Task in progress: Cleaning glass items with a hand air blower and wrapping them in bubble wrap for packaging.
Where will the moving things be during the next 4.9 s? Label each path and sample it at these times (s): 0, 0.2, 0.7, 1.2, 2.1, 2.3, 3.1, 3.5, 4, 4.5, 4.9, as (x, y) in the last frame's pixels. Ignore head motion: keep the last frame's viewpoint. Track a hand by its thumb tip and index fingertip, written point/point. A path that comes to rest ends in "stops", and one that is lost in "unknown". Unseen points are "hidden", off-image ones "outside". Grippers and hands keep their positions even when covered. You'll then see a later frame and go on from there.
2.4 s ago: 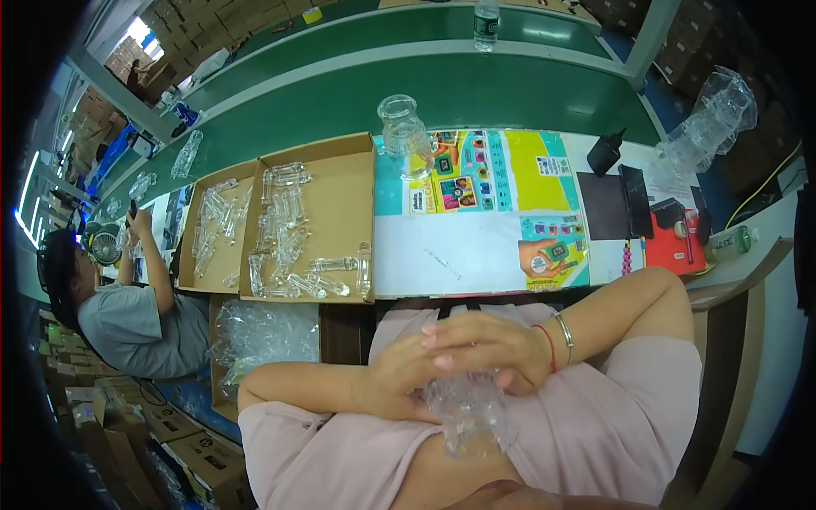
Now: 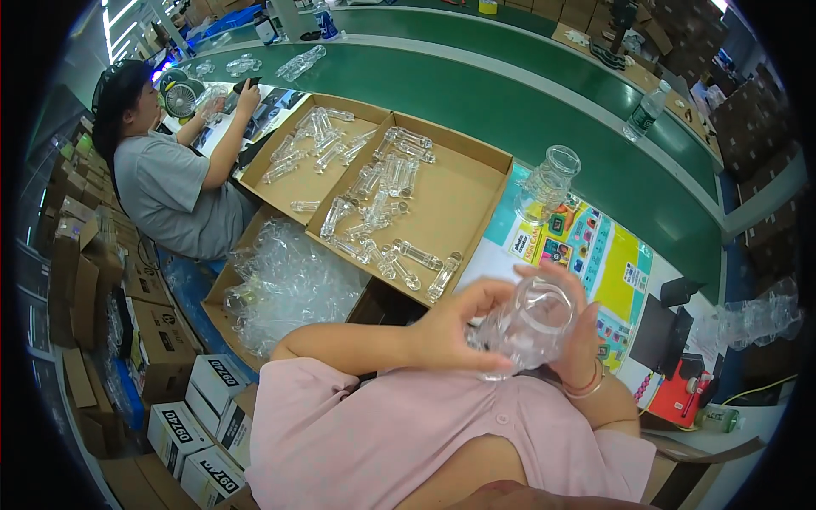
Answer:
clear glass vessel with two handles: (523, 326) (508, 270) (528, 95) (492, 99) (479, 122) stops
clear glass handle: hidden hidden hidden hidden hidden (316, 122) (520, 267) (546, 291) (567, 324) (570, 332) (569, 337)
black squeeze bottle with nozzle: (678, 291) (678, 291) (678, 291) (678, 291) (678, 291) (678, 291) (666, 271) (710, 308) (693, 351) (656, 389) (647, 400)
left hand: (501, 381)/(523, 305) (499, 297)/(498, 235) (487, 144)/(484, 135) (483, 109)/(460, 103) (340, 152)/(338, 140) (327, 129)/(318, 120) (493, 260)/(498, 242) (526, 309)/(524, 278) (541, 346)/(544, 317) (542, 359)/(547, 331) (540, 363)/(546, 337)
right hand: (604, 297)/(540, 265) (548, 308)/(537, 279) (669, 389)/(700, 349) unknown

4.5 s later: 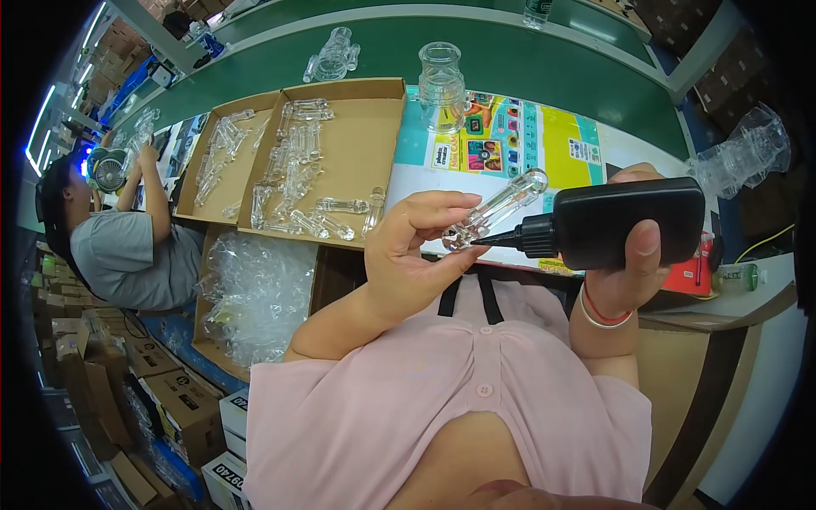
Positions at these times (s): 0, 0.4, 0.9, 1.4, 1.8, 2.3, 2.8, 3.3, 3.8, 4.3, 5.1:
clear glass handle: (496, 209) (493, 216) (493, 219) (491, 216) (484, 216) (476, 241) (476, 246) (477, 243) (480, 234) (480, 207) (420, 152)
black squeeze bottle with nozzle: (618, 224) (611, 240) (606, 256) (608, 264) (587, 312) (589, 335) (580, 342) (583, 330) (611, 252) (561, 169) (578, 169)
left hand: (480, 252)/(462, 215) (479, 257)/(461, 221) (477, 260)/(459, 230) (473, 254)/(460, 225) (471, 247)/(463, 216) (475, 275)/(463, 213) (474, 281)/(462, 223) (474, 271)/(457, 217) (473, 256)/(455, 207) (471, 213)/(461, 182) (359, 179)/(360, 162)
right hand: (643, 235)/(635, 176) (633, 257)/(618, 190) (627, 279)/(609, 204) (620, 289)/(618, 214) (546, 343)/(601, 282) (566, 394)/(618, 320) (558, 399)/(608, 324) (562, 390)/(611, 309) (627, 272)/(621, 207) (588, 154)/(571, 153) (597, 158)/(576, 157)

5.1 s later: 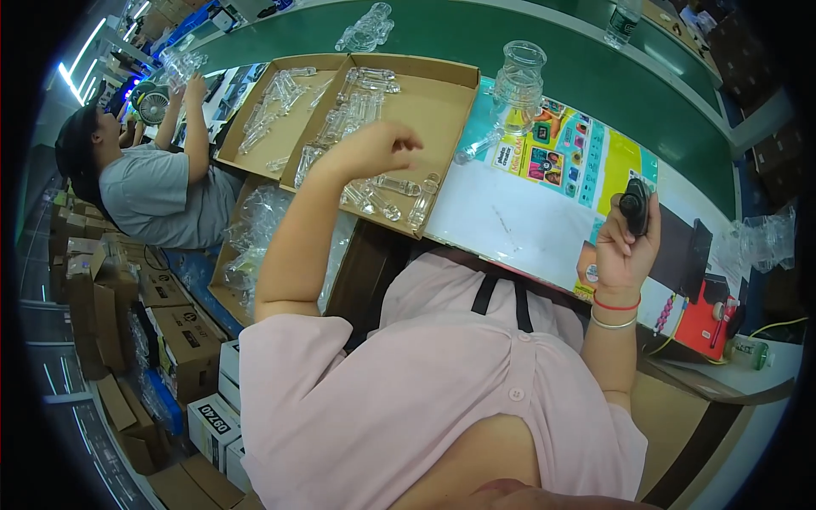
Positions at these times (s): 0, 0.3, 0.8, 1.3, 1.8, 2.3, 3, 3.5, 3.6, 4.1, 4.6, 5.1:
clear glass handle: (396, 185) (412, 174) (479, 196) (508, 218) (559, 243) (570, 219) (568, 222) (572, 234) (573, 234) (564, 233) (567, 237) (561, 277)
black squeeze bottle with nozzle: (635, 205) (626, 204) (627, 209) (636, 214) (663, 235) (655, 232) (651, 329) (664, 320) (667, 314) (655, 324) (618, 358) (624, 379)
left hand: (414, 161)/(418, 144) (409, 182)/(409, 164) (489, 204)/(489, 169) (499, 230)/(499, 191) (523, 250)/(531, 211) (530, 238)/(535, 187) (511, 250)/(522, 202) (509, 254)/(524, 219) (509, 255)/(526, 222) (508, 251)/(532, 220) (512, 250)/(538, 217) (520, 283)/(514, 226)
right hand: (655, 198)/(636, 192) (649, 195)/(631, 191) (649, 199)/(635, 199) (658, 201)/(644, 201) (694, 218)/(671, 196) (687, 214)/(660, 196) (631, 362)/(671, 275) (665, 346)/(666, 254) (671, 337)/(665, 247) (624, 347)/(659, 271) (572, 396)/(642, 328) (578, 417)/(647, 360)

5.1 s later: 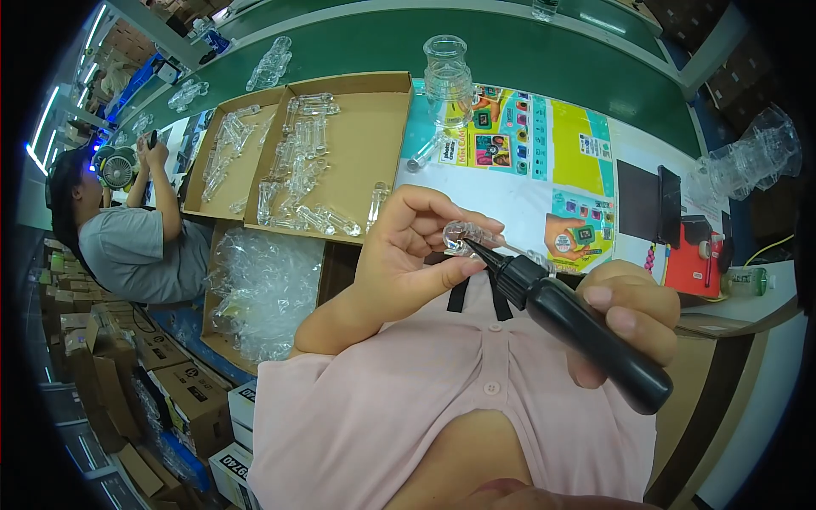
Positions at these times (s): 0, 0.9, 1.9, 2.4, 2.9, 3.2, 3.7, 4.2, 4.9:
clear glass vessel: (447, 80) (447, 80) (447, 80) (447, 80) (447, 80) (447, 80) (449, 86) (449, 116) (446, 151)
clear glass handle: (492, 245) (486, 226) (488, 208) (476, 222) (472, 207) (501, 196) (552, 155) (547, 173) (515, 207)
black squeeze bottle with nozzle: (590, 335) (561, 353) (602, 148) (669, 145) (648, 150) stops
left hand: (476, 266)/(456, 212) (472, 255)/(438, 217) (481, 231)/(457, 200) (460, 217)/(457, 176) (462, 185)/(475, 168) (496, 179)/(501, 172) (452, 114)/(435, 67) (450, 189)/(425, 97) (444, 219)/(432, 127)
right hand: (560, 386)/(617, 311) (527, 399)/(586, 348) (641, 153)/(613, 119) (657, 136)/(666, 136) (674, 152)/(699, 160) (551, 177)/(550, 136) (579, 138)/(567, 113) (568, 169)/(561, 127) (518, 215)/(532, 165)

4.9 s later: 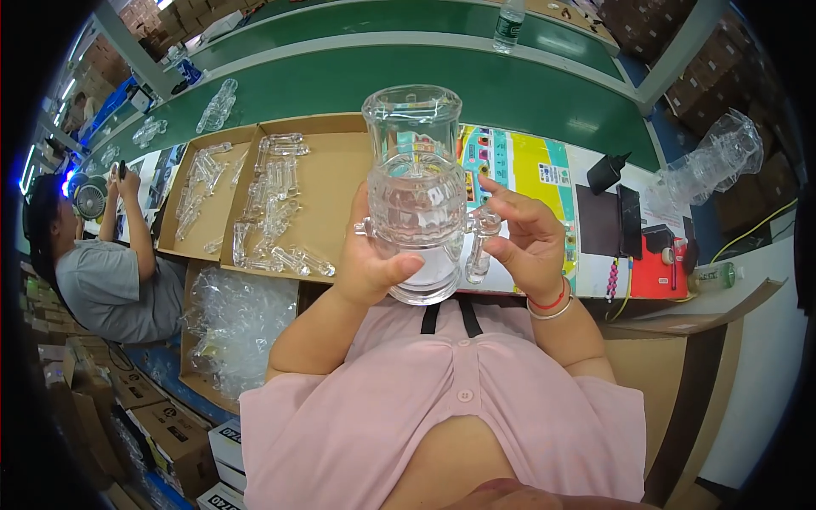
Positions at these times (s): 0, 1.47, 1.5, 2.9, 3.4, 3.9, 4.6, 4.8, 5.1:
clear glass vessel: (417, 198) (376, 242) (374, 245) (337, 262) (342, 239) (377, 238) (389, 248) (420, 331) (445, 399)
clear glass handle: (395, 191) (395, 191) (395, 191) (395, 191) (434, 193) (453, 244) (462, 264) (478, 299) (477, 287)
clear glass handle: (482, 245) (455, 257) (455, 257) (367, 293) (341, 292) (366, 305) hidden hidden hidden
left hand: (419, 262)/(402, 174) (407, 318)/(382, 216) (408, 321)/(379, 216) (316, 285)/(335, 227) (339, 263)/(332, 210) (375, 267)/(366, 208) (389, 290)/(385, 212) (422, 349)/(428, 269) (437, 403)/(455, 356)
right hand: (485, 251)/(495, 206) (477, 264)/(466, 230) (476, 262)/(465, 229) (419, 188)/(415, 159) (437, 206)/(431, 189) (458, 249)/(451, 223) (498, 216)/(437, 180) (496, 284)/(408, 247) (482, 356)/(425, 328)

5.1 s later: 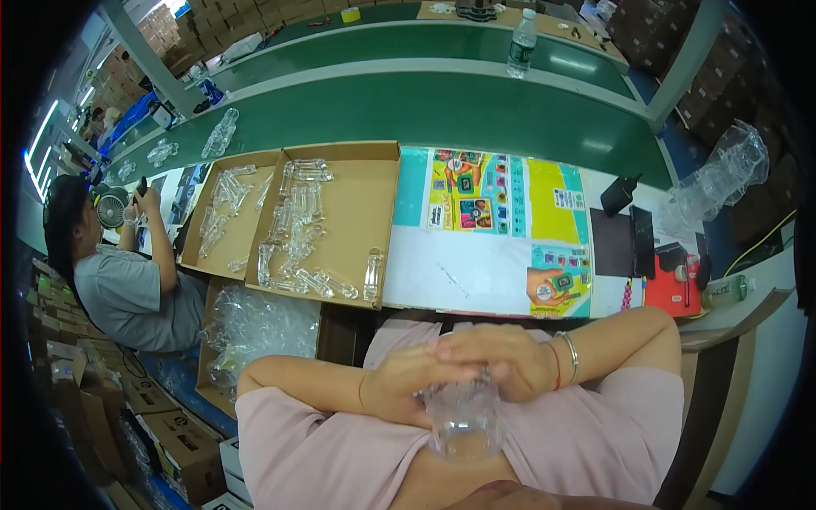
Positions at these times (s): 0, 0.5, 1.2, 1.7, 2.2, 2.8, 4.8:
clear glass vessel: (462, 413) (422, 269) (451, 279) (480, 296) (485, 391) (452, 302) (484, 118)
clear glass handle: (492, 308) (491, 291) (506, 313) (515, 344) (511, 336) (506, 327) (516, 135)
clear glass handle: hidden (403, 336) (413, 339) (421, 347) (437, 383) (419, 349) (470, 127)
left hand: (453, 417)/(472, 373) (415, 296)/(419, 237) (433, 293)/(450, 247) (442, 267)/(481, 260) (463, 420)/(499, 330) (437, 328)/(456, 272) unknown
right hand: (497, 372)/(444, 346) (515, 255)/(481, 239) (495, 265)/(489, 259) (525, 247)/(462, 259) (527, 394)/(459, 342) (495, 267)/(451, 256) unknown

